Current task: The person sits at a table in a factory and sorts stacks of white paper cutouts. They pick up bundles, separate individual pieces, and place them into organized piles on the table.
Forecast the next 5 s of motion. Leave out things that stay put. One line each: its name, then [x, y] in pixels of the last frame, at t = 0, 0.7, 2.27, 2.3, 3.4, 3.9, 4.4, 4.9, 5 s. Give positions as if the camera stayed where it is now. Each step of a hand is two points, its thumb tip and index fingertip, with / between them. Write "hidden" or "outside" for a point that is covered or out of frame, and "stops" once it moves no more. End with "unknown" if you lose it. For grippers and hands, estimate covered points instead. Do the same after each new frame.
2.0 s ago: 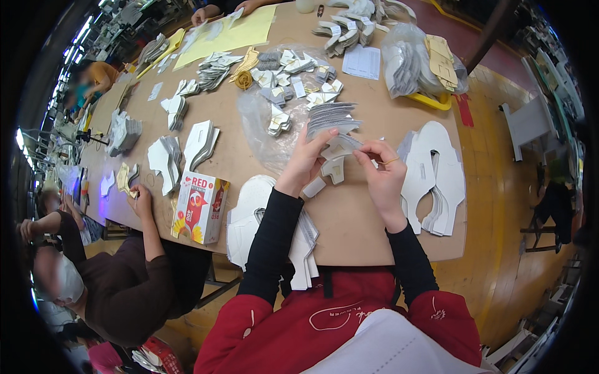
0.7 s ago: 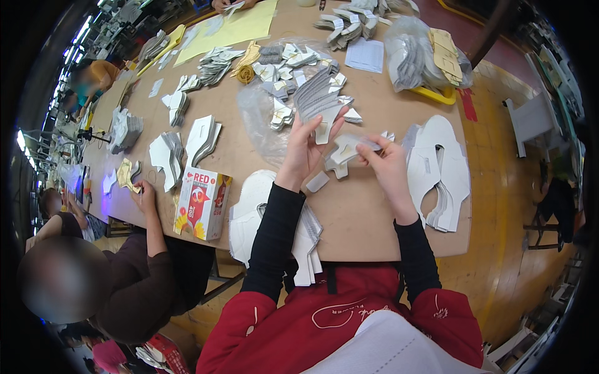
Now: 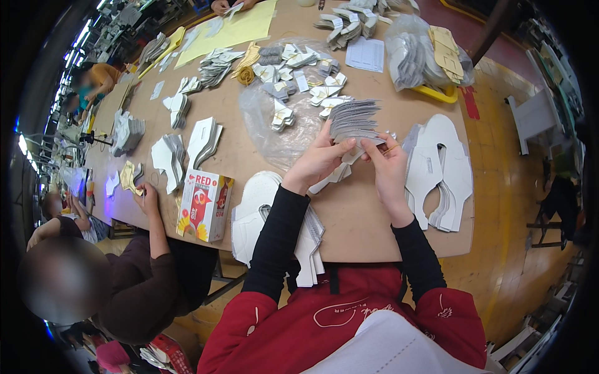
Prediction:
fanned stack of small white cutouts: [354, 122] [335, 108] [347, 118] stops
left hand: [349, 135]/[348, 116] [330, 116]/[332, 104] [344, 127]/[344, 113] [345, 127]/[345, 113] [337, 120]/[341, 111] [344, 125]/[346, 115] [340, 121]/[347, 116] stops
right hand: [363, 141]/[365, 132] [389, 134]/[397, 127] [364, 142]/[362, 140] [365, 141]/[363, 139] [366, 140]/[368, 133] [365, 139]/[367, 134] [383, 134]/[384, 130] [378, 135]/[378, 128] [372, 137]/[369, 131]

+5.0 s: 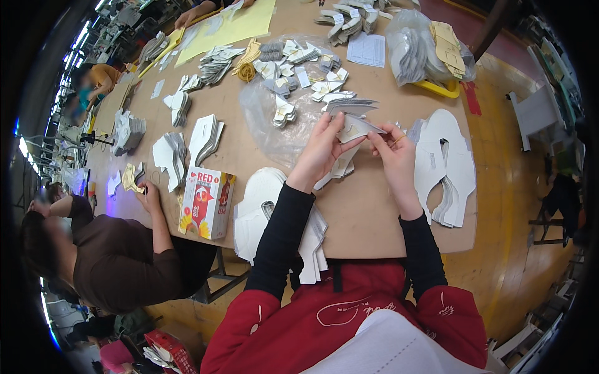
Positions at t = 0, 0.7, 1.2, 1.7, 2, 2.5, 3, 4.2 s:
fanned stack of small white cutouts: [350, 115] [350, 123] [351, 124] [330, 107] [353, 122] [357, 128] [362, 130] [363, 181]
left hand: [339, 113]/[347, 112] [350, 125]/[349, 114] [342, 129]/[350, 125] [324, 114]/[327, 111] [346, 124]/[350, 123] [342, 118]/[360, 119] [348, 125]/[360, 120] [365, 192]/[363, 151]
right hand: [374, 132]/[372, 127] [375, 130]/[375, 125] [379, 135]/[378, 129] [351, 152]/[350, 145] [379, 129]/[378, 124] [376, 137]/[380, 119] [370, 144]/[370, 138] [373, 166]/[370, 161]

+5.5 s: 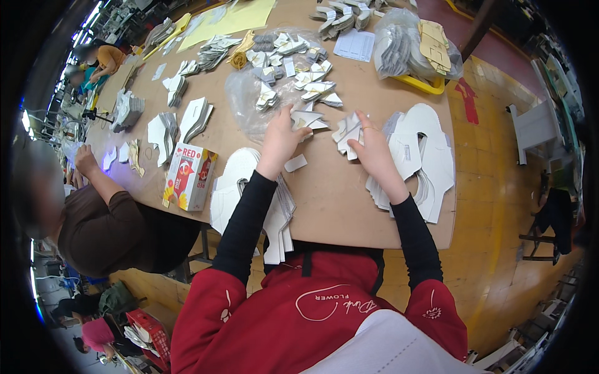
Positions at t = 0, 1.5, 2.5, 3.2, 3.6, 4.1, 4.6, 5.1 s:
thick stack of small white cutouts: [348, 134] [345, 175] [331, 177] [333, 178] [325, 178] [331, 189] [334, 194] [335, 197]
left hand: [306, 127]/[291, 105] [345, 193]/[343, 164] [330, 195]/[327, 171] [331, 191]/[327, 168] [330, 196]/[327, 168] [328, 206]/[334, 172] [325, 205]/[333, 170] [325, 208]/[336, 177]
right hand: [351, 143]/[358, 109] [343, 186]/[348, 165] [349, 189]/[350, 182] [373, 187]/[369, 178] [340, 199]/[333, 174] [335, 206]/[344, 173] [342, 207]/[345, 184] [342, 209]/[347, 181]

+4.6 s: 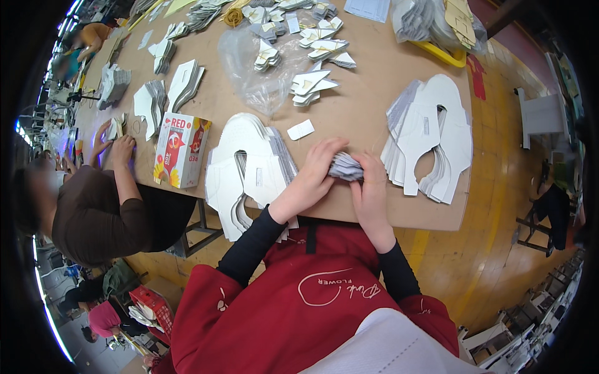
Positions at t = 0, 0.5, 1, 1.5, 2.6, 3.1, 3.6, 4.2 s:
thick stack of small white cutouts: [345, 167] [344, 170] [343, 165] [353, 171] [370, 169] [336, 177] [326, 184] [332, 179]
stack of large white U-shaped cutouts: [246, 165] [246, 165] [246, 165] [246, 165] [269, 160] [254, 156] stops
left hand: [332, 177]/[343, 139] [332, 179]/[345, 146] [333, 175]/[344, 140] [337, 180]/[348, 150] [230, 170]/[227, 161] [315, 202]/[307, 147] [334, 207]/[339, 160] [344, 190]/[342, 154]
right hand: [351, 180]/[356, 155] [350, 181]/[358, 151] [345, 182]/[354, 154] [350, 182]/[355, 156] [362, 179]/[368, 157] [339, 184]/[334, 161] [337, 179]/[321, 177] [346, 177]/[351, 161]

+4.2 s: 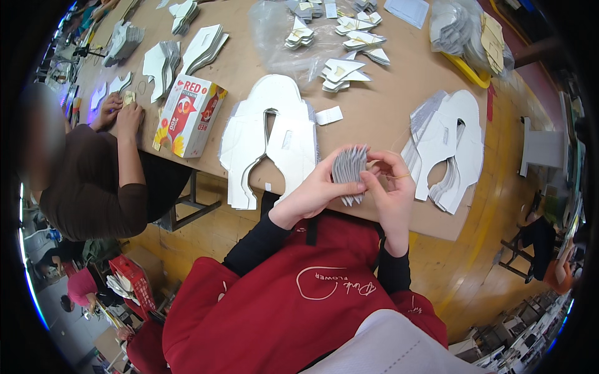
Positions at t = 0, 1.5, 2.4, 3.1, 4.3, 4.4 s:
thick stack of small white cutouts: [350, 171] [359, 176] [357, 178] [366, 173] hidden hidden
yellow rubber band: hidden [402, 185] [394, 182] hidden [395, 178] [389, 179]
left hand: [361, 184]/[362, 148] [361, 195]/[366, 160] [361, 198]/[368, 155] [353, 195]/[372, 152] [345, 160]/[352, 151] [349, 165]/[357, 157]
right hand: [364, 172]/[372, 156] [369, 173]/[377, 163] [363, 176]/[369, 168] [356, 176]/[376, 156] [376, 174]/[383, 142] [370, 178]/[377, 144]

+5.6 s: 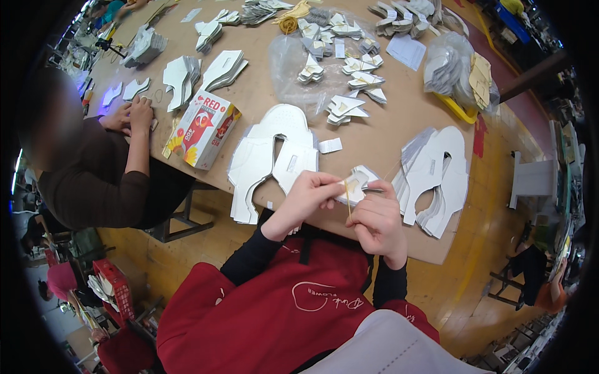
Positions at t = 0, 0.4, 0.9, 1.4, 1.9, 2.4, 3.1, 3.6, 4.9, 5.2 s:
thick stack of small white cutouts: hidden hidden [360, 178] [360, 178] [360, 178] [363, 187] [362, 189] [370, 193] [353, 198] [353, 200]
thin bundle of small white cutouts: [356, 185] [357, 182] [347, 194] [345, 166] [369, 126] [363, 108] stops
yellow rubber band: [348, 197] [359, 181] [349, 172] [340, 164] [369, 121] [364, 106] stops
left hand: [342, 187]/[347, 189] [339, 182]/[348, 180] [342, 195]/[346, 190] [335, 169]/[342, 167] [335, 174]/[337, 157] [353, 196]/[355, 169] [345, 201]/[354, 172] [347, 206]/[358, 179] [355, 204]/[356, 189] [355, 207]/[355, 187]
right hand: [363, 221]/[354, 222] [403, 183]/[392, 167] [351, 198]/[351, 189] [364, 187]/[374, 163] [386, 146]/[391, 134] [368, 198]/[376, 182] [357, 206]/[370, 180] [358, 209]/[378, 179] [360, 212]/[366, 198] [361, 212]/[365, 202]

